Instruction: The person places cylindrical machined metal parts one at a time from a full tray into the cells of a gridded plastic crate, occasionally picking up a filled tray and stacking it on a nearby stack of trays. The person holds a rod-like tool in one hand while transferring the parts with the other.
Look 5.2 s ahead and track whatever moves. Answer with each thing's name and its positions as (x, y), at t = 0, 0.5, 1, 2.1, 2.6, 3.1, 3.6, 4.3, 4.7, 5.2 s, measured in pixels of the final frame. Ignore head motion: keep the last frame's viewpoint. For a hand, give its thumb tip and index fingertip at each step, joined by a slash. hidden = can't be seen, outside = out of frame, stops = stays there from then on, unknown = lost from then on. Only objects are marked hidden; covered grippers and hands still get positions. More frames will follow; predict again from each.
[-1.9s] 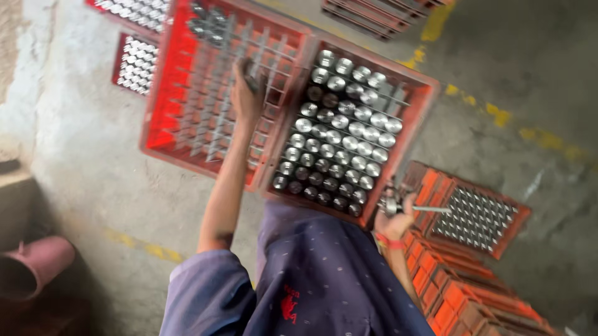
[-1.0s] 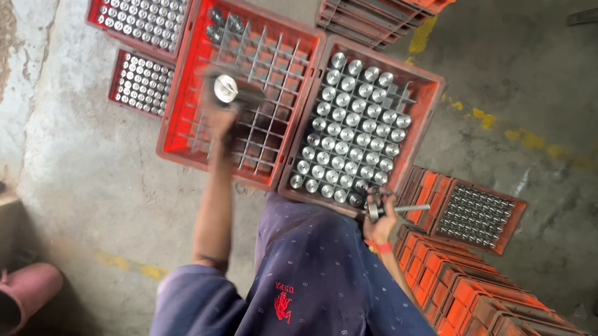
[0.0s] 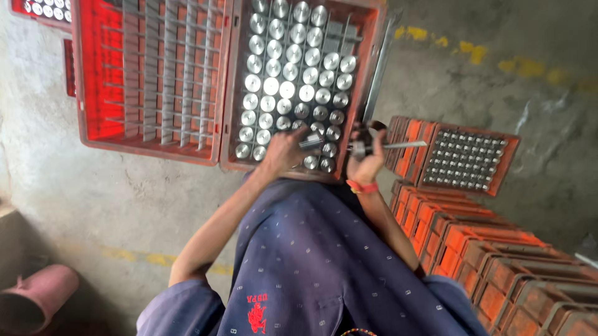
metal rod gauge tool: (376, 147) (378, 153) (384, 171) (337, 144) (364, 144) (377, 149) (376, 158) (353, 154) (330, 149) (358, 154)
machined metal cylinder: (311, 142) (333, 40) (335, 44) stops
machined metal cylinder: outside outside outside (300, 157) (313, 151) (329, 24) (340, 25) stops
machined metal cylinder: outside outside outside outside outside outside outside (132, 75) (295, 166) (317, 165)
left hand: (313, 151)/(310, 126) (336, 48)/(339, 33) outside (304, 169)/(301, 148) (318, 159)/(309, 135) (334, 39)/(338, 6) (145, 13)/outside (176, 76)/(164, 71) (300, 176)/(297, 162) (320, 178)/(315, 159)
right hand: (385, 130)/(375, 128) (386, 137)/(374, 131) (392, 155)/(379, 151) (338, 127)/(324, 126) (369, 128)/(355, 123) (385, 132)/(373, 127) (384, 140)/(372, 137) (355, 136)/(344, 135) (330, 131)/(314, 130) (366, 137)/(351, 133)

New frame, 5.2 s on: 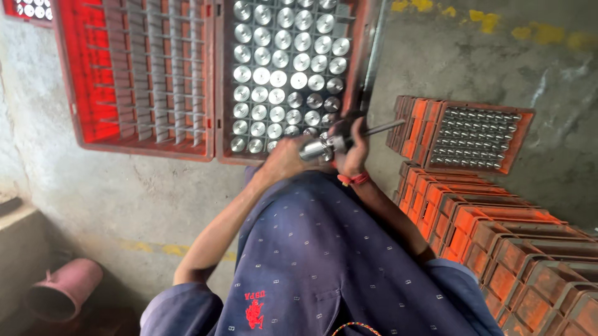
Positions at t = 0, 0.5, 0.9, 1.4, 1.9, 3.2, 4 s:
metal rod gauge tool: (357, 136) (390, 134) (389, 144) (386, 155) (370, 143) (405, 164) (305, 163)
machined metal cylinder: (314, 150) (339, 29) (346, 25) (346, 25) (346, 25) hidden hidden
machined metal cylinder: outside outside outside outside (119, 64) (345, 13) hidden
left hand: (319, 163)/(313, 144) (335, 46)/(341, 14) (207, 14)/outside outside (170, 65)/(163, 54) (331, 15)/outside unknown
right hand: (364, 118)/(349, 114) (398, 119)/(387, 111) (400, 127)/(387, 122) (394, 138)/(381, 135) (373, 126)/(361, 125) (418, 149)/(408, 140) (286, 164)/(285, 174)

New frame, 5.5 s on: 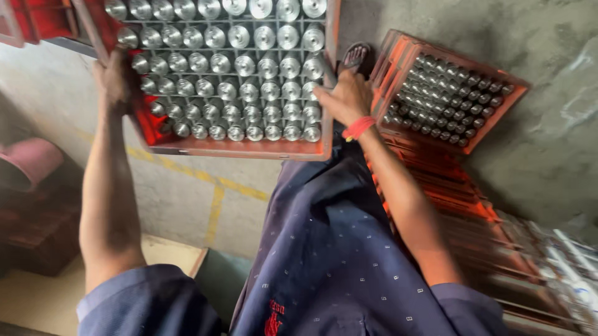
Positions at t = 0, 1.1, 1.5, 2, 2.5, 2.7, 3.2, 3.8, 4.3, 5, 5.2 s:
metal rod gauge tool: (329, 71) (492, 155) (522, 155) (532, 127) (308, 147) (234, 158) (186, 91) outside (336, 69) (94, 14) outside
dull red gridded crate: (224, 61) (419, 127) (455, 131) (464, 109) (454, 111) stops
orange-red gridded crate: (33, 17) (33, 17) (33, 17) (33, 17) (33, 17) (33, 17) (33, 17) outside outside outside outside
left hand: (123, 38)/(128, 57) (362, 115)/(357, 107) (406, 108)/(391, 98) (250, 222)/(240, 227) (224, 163)/(236, 145) (174, 150)/(184, 121) (117, 127)/(109, 81) (27, 42)/outside (161, 54)/(142, 16) (7, 87)/(31, 72) outside
right hand: (315, 87)/(341, 78) (464, 141)/(476, 147) (494, 140)/(501, 151) (536, 95)/(522, 104) (283, 146)/(285, 147) (223, 153)/(225, 150) (177, 105)/(186, 105) outside (314, 50)/(328, 66) outside outside

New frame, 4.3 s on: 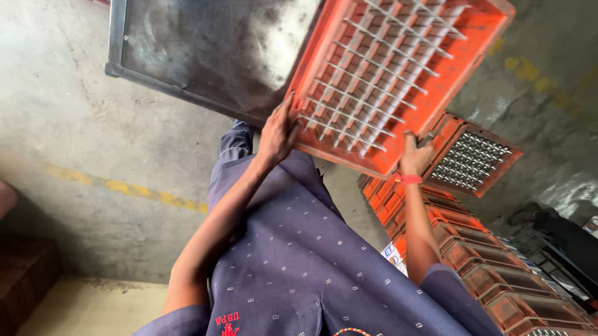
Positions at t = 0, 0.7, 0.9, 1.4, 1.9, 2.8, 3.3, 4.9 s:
metal rod gauge tool: (425, 141) (332, 118) (188, 129) (148, 65) outside (158, 90) (173, 111) (255, 185)
orange-red gridded crate: (392, 79) (406, 78) stops
red crate of metal cylinders: (214, 4) (214, 4) (214, 4) (214, 4) (226, 27) (190, 81) (194, 103) (284, 96)
left hand: (299, 124)/(288, 95) (137, 149)/(145, 129) (99, 151)/(110, 127) (48, 150)/(56, 153) (117, 231)/(118, 234) (57, 105)/(47, 99) unknown
right hand: (409, 127)/(414, 137) (315, 105)/(313, 101) (144, 116)/(143, 112) (135, 38)/(131, 58) outside (145, 71)/(159, 80) (158, 100)/(183, 99) (242, 170)/(237, 164)

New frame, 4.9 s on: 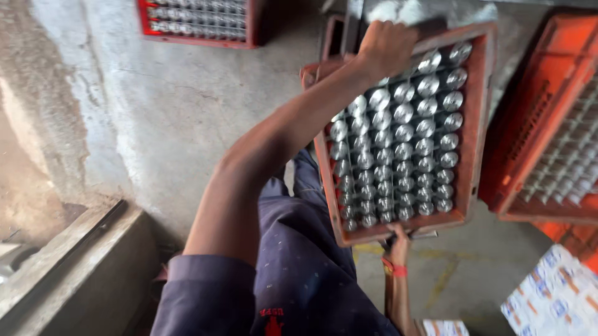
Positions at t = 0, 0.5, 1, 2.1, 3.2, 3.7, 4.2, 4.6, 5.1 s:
metal rod gauge tool: (407, 237) (404, 215) (494, 225) outside outside (574, 189) (559, 190) (564, 184) outside
orange-red gridded crate: (556, 126) (556, 126) (556, 126) outside outside stops
red crate of metal cylinders: (400, 140) (427, 109) (444, 135) (436, 139) (434, 163) stops
machined metal cylinder: hidden hidden (471, 197) (471, 197) (471, 197) (471, 197) (469, 196) (518, 212) (576, 220)
right hand: (391, 225)/(384, 219) (390, 198)/(382, 194) (477, 218)/(468, 213) outside outside (568, 172)/(547, 178) (550, 173)/(531, 180) (552, 170)/(542, 168) (588, 174)/(584, 165)

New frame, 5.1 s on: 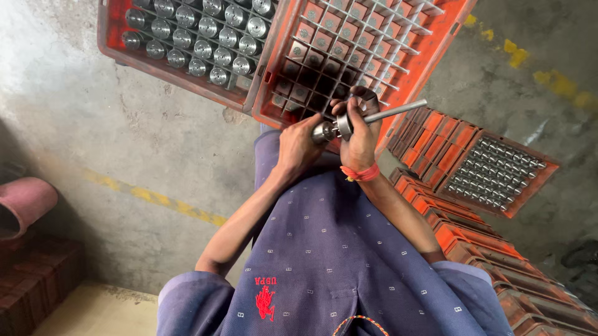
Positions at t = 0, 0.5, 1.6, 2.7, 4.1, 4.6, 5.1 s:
metal rod gauge tool: (363, 119) (352, 121) (351, 95) (360, 132) (329, 102) (351, 117) (385, 138)
machined metal cylinder: (323, 132) (324, 138) hidden (280, 104) (280, 104) (280, 104) hidden
machined metal cylinder: (242, 66) (242, 66) hidden (247, 65) (301, 115) (323, 133) (288, 114)
left hand: (328, 136)/(322, 124) (328, 147)/(322, 132) (320, 93)/(325, 68) (252, 78)/(249, 53) (302, 122)/(292, 108) (323, 148)/(320, 125) (290, 115)/(299, 104)
right hand: (351, 100)/(351, 92) (335, 107)/(335, 98) (344, 75)/(346, 70) (360, 115)/(346, 117) (318, 87)/(314, 88) (342, 106)/(331, 106) (390, 118)/(380, 113)

